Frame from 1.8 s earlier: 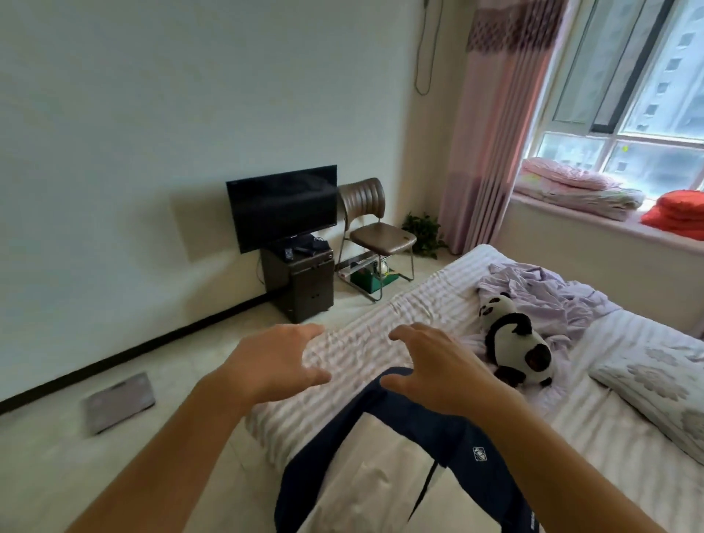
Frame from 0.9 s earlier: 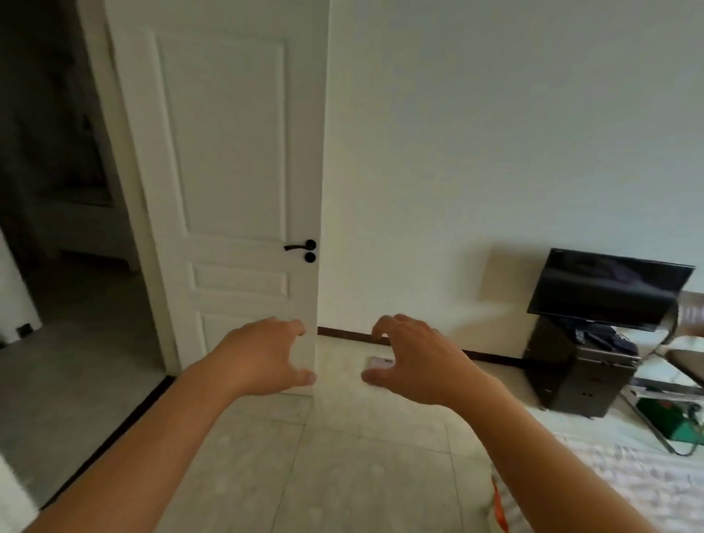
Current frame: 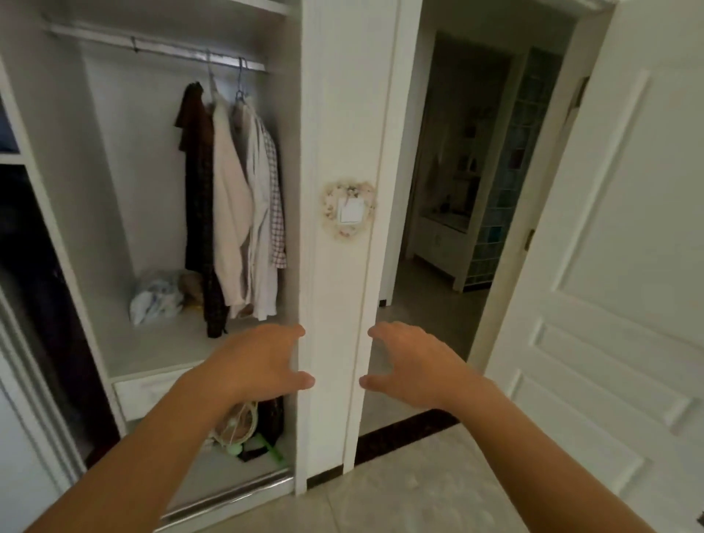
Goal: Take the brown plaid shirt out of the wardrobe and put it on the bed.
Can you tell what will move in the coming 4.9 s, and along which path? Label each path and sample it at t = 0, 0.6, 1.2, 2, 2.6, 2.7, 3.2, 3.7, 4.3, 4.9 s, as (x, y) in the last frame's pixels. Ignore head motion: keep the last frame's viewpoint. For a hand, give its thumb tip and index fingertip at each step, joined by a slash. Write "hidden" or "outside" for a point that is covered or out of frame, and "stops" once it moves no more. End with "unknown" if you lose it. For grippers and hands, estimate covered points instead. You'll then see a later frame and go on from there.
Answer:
brown plaid shirt on a hanger: (201, 203) (201, 203) (201, 203) (201, 203) (213, 182) (213, 179) (219, 182) (245, 218) (323, 272) (487, 443)
left hand: (322, 378)/(312, 325) (228, 277)/(216, 253) (163, 194)/(161, 172) (176, 133)/(175, 121) (171, 131)/(169, 127) (169, 129)/(167, 125) (157, 116)/(159, 112) (174, 120)/(182, 95) (280, 154)/(278, 158) (462, 254)/(459, 260)
right hand: (354, 377)/(363, 323) (256, 271)/(261, 247) (176, 199)/(189, 185) (185, 112)/(195, 105) (197, 101)/(202, 93) (198, 96)/(198, 95) (206, 90)/(205, 94) (231, 117)/(234, 121) (329, 164)/(325, 166) (613, 338)/(595, 338)

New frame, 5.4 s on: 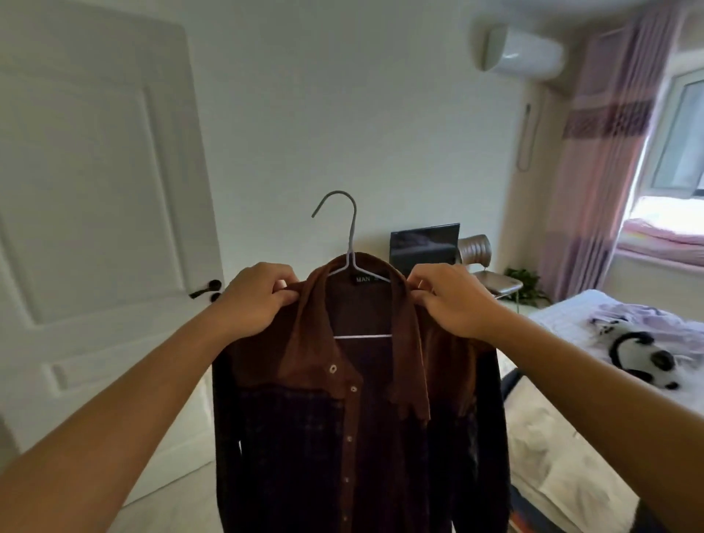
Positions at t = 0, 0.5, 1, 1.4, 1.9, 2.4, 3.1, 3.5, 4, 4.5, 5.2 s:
brown plaid shirt on a hanger: (357, 412) (430, 365) (507, 359) (563, 363) (583, 353) (594, 354) (600, 383) (584, 408) (580, 416) (568, 414) (568, 414)
left hand: (298, 292)/(302, 295) (408, 271)/(411, 273) (492, 280)/(497, 280) (539, 291)/(543, 291) (565, 300)/(567, 300) (580, 307)/(584, 307) (586, 334)/(592, 336) (590, 364)/(585, 357) (591, 372)/(590, 363) (598, 344)/(596, 340) (575, 287)/(572, 280)
right hand: (409, 291)/(405, 295) (496, 292)/(493, 291) (575, 307)/(573, 303) (618, 314)/(618, 312) (631, 316)/(629, 312) (643, 323)/(639, 323) (644, 354)/(638, 347) (612, 371)/(617, 370) (607, 375)/(617, 372) (607, 349)/(615, 349) (587, 285)/(594, 278)

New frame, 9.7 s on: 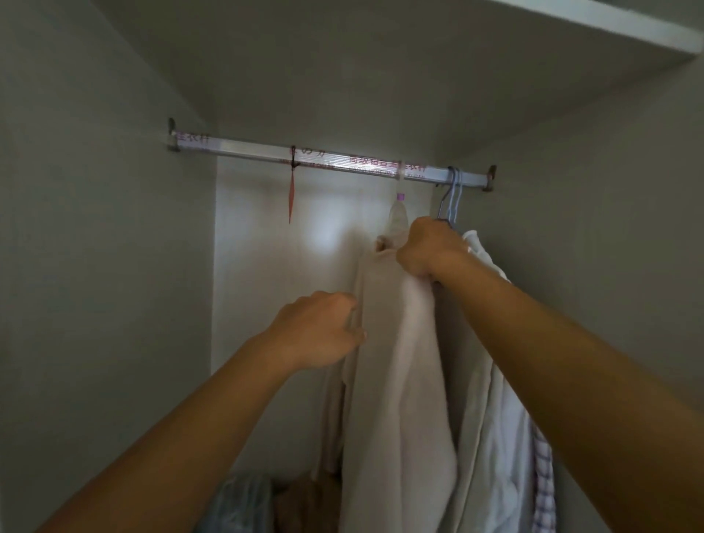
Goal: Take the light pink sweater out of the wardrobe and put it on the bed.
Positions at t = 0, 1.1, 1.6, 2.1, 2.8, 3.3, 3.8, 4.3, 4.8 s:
light pink sweater on a hanger: (394, 396) (423, 433) outside outside hidden hidden hidden hidden hidden
left hand: (368, 330)/(349, 312) (356, 304)/(346, 270) (393, 375)/(370, 387) outside unknown
right hand: (400, 245)/(412, 244) (497, 292)/(533, 310) (646, 422)/outside unknown

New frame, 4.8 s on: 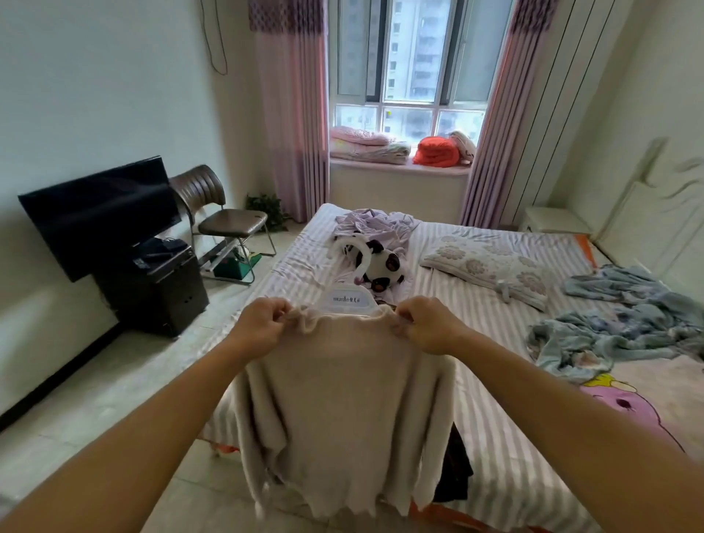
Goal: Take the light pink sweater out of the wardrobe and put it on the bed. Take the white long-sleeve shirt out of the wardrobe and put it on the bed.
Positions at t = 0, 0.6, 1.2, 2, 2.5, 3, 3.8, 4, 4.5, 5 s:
light pink sweater on a hanger: (347, 412) (346, 328) (360, 318) (361, 351) (360, 353) (343, 365) (343, 365) (343, 365) (343, 365) hidden
left hand: (302, 312)/(296, 323) (319, 272)/(318, 276) (332, 269)/(340, 269) (351, 315)/(343, 296) (351, 314)/(343, 294) (346, 289)/(343, 276) (319, 282)/(305, 260) (310, 310)/(284, 285) (208, 528)/(119, 513) unknown
right hand: (395, 325)/(410, 332) (380, 272)/(382, 275) (389, 271)/(386, 275) (368, 311)/(377, 298) (368, 313)/(377, 298) (355, 287)/(361, 280) (332, 260)/(332, 245) (323, 284)/(319, 268) (244, 459)/(201, 403) unknown

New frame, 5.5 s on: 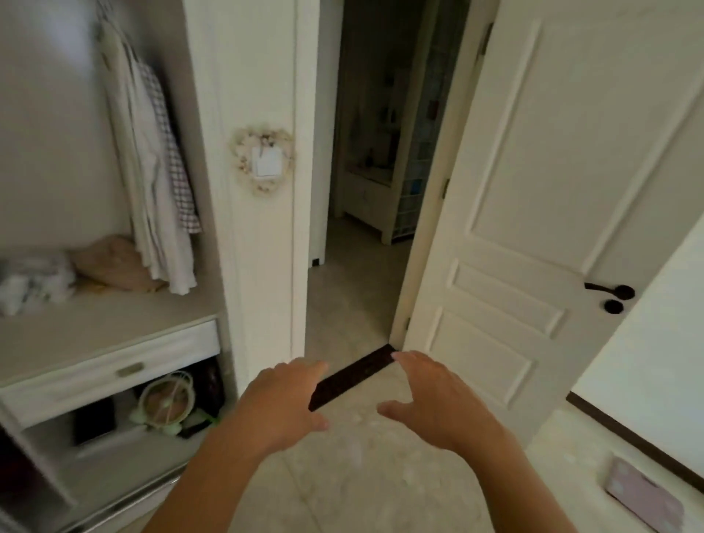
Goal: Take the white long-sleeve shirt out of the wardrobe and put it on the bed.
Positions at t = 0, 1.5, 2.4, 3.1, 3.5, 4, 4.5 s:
white long-sleeve shirt on a hanger: (134, 170) (134, 170) (147, 140) (156, 136) (155, 141) (161, 175) (214, 218)
left hand: (340, 412)/(334, 357) (83, 131)/(79, 109) (93, 55)/(90, 45) (78, 34)/(66, 14) (52, 29)/(37, 1) (27, 27)/outside (122, 69)/(133, 62)
right hand: (372, 399)/(388, 351) (97, 120)/(119, 113) (101, 27)/(104, 15) outside (101, 1)/(107, 6) (117, 30)/(128, 38) (185, 55)/(188, 68)

